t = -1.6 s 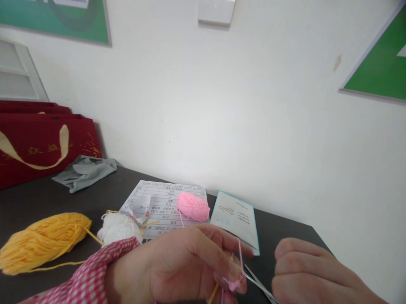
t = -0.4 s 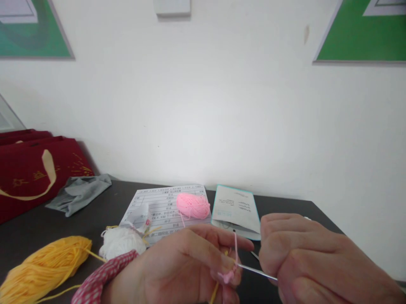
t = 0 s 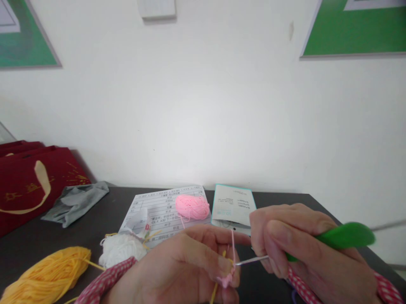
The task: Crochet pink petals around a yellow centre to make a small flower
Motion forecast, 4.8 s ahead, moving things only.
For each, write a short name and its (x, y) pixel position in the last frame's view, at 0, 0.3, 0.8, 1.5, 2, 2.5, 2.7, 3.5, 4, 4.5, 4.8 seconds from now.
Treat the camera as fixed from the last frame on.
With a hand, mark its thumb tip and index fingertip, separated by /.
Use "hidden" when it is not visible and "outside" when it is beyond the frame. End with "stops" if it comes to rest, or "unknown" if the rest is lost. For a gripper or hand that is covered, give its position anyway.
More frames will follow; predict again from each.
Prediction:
green-handled crochet hook: (324, 242) (338, 261) (352, 278) (343, 294) (319, 227) (353, 288) outside (310, 218) (326, 228) (307, 221) (299, 248)
small pink and yellow crochet flower: (227, 277) (226, 273) (227, 277) (226, 271) (231, 278) (227, 273) (231, 273) (233, 283) (229, 272) (239, 270) (243, 262)
left hand: (236, 285)/(260, 248) (234, 278)/(256, 248) (235, 277)/(260, 248) (234, 276)/(254, 247) (241, 283)/(265, 260) (234, 278)/(257, 244) (235, 278)/(260, 244) (242, 292)/(278, 267) (240, 276)/(273, 260) (254, 267)/(257, 224) (250, 254)/(238, 208)
right hand: (262, 225)/(287, 285) (268, 236)/(285, 298) (291, 266)/outside (277, 272)/outside (257, 211)/(284, 271) (294, 261)/outside (307, 291)/outside (260, 201)/(285, 262) (270, 212)/(295, 279) (268, 198)/(287, 255) (268, 213)/(272, 260)

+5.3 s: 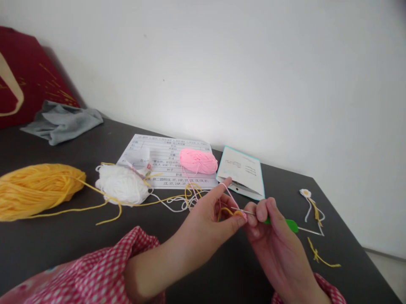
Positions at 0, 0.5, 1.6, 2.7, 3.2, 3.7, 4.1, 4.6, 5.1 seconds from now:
green-handled crochet hook: (280, 222) (273, 222) (293, 263) hidden (295, 229) (305, 268) (293, 224) (277, 226) (276, 232)
small pink and yellow crochet flower: (241, 215) (235, 212) (238, 232) (239, 234) (245, 232) (239, 235) (242, 234) (240, 226) (240, 219)
left hand: (254, 217)/(235, 180) (248, 213)/(233, 184) (254, 233)/(247, 216) (256, 237)/(248, 219) (257, 236)/(247, 201) (254, 236)/(254, 216) (255, 233)/(254, 212) (251, 232)/(227, 189) (253, 226)/(233, 186)
right hand: (270, 197)/(263, 221) (263, 196)/(255, 219) (294, 260)/(268, 263) unknown

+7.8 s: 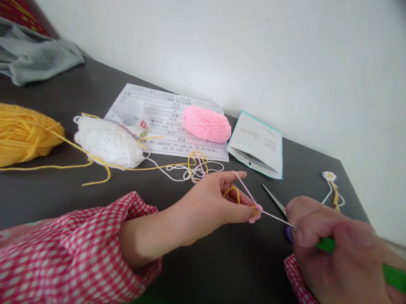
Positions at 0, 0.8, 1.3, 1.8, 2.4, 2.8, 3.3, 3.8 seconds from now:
green-handled crochet hook: (355, 258) (290, 200) (291, 201) (301, 218) (320, 252) (325, 203) (354, 232) (312, 271)
small pink and yellow crochet flower: (255, 213) (261, 211) (261, 213) (255, 209) (261, 214) (267, 230) (261, 225) (252, 208)
left hand: (278, 227)/(249, 173) (273, 227)/(242, 172) (276, 229)/(243, 175) (269, 215)/(231, 168) (275, 221)/(242, 178) (285, 251)/(248, 182) (278, 241)/(244, 179) (264, 217)/(235, 170)
right hand: (358, 232)/(312, 254) (289, 174)/(289, 212) (280, 176)/(286, 208) unknown

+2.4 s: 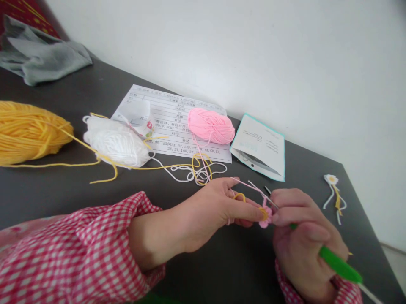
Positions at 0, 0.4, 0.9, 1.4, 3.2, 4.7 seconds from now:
green-handled crochet hook: (324, 253) (329, 205) (358, 234) (316, 271) hidden (298, 209)
small pink and yellow crochet flower: (265, 215) (270, 231) (265, 226) (255, 209) (251, 203) (256, 202)
left hand: (279, 222)/(245, 179) (289, 251)/(251, 184) (282, 242)/(247, 180) (267, 218)/(239, 172) (250, 206)/(243, 160) (274, 209)/(246, 160)
right hand: (302, 217)/(270, 227) (320, 173)/(320, 234) (350, 201)/(330, 249) (311, 250)/(286, 262) unknown

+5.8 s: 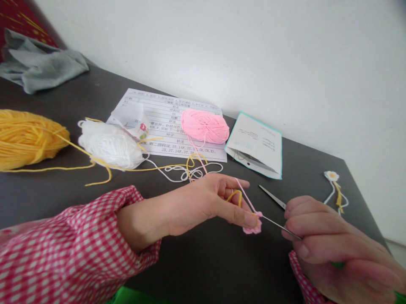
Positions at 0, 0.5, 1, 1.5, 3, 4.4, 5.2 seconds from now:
green-handled crochet hook: (349, 270) (361, 239) (299, 269) (352, 288) (351, 228) (356, 241) hidden
small pink and yellow crochet flower: (253, 223) (254, 230) (250, 209) (257, 234) (252, 223) (249, 217) hidden
left hand: (280, 227)/(259, 215) (274, 234)/(274, 208) (275, 221)/(244, 171) (278, 241)/(273, 213) (279, 219)/(274, 195) (278, 218)/(266, 185) unknown
right hand: (355, 269)/(309, 263) (348, 208)/(315, 253) (269, 225)/(255, 233) outside/(292, 272) (339, 194)/(310, 236) (343, 208)/(305, 241) unknown

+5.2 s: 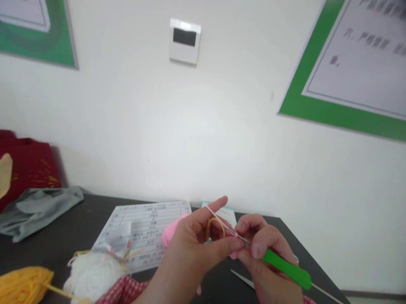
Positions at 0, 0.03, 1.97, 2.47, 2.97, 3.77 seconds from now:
green-handled crochet hook: (283, 266) (283, 263) hidden (307, 287) (232, 285) (240, 286)
small pink and yellow crochet flower: (235, 248) (234, 244) (198, 264) (197, 287) (207, 245) (205, 255)
left hand: (247, 242)/(228, 198) (243, 235)/(227, 196) (207, 265)/(205, 198) (194, 295)/(224, 223) (215, 238)/(194, 186) (219, 247)/(197, 191)

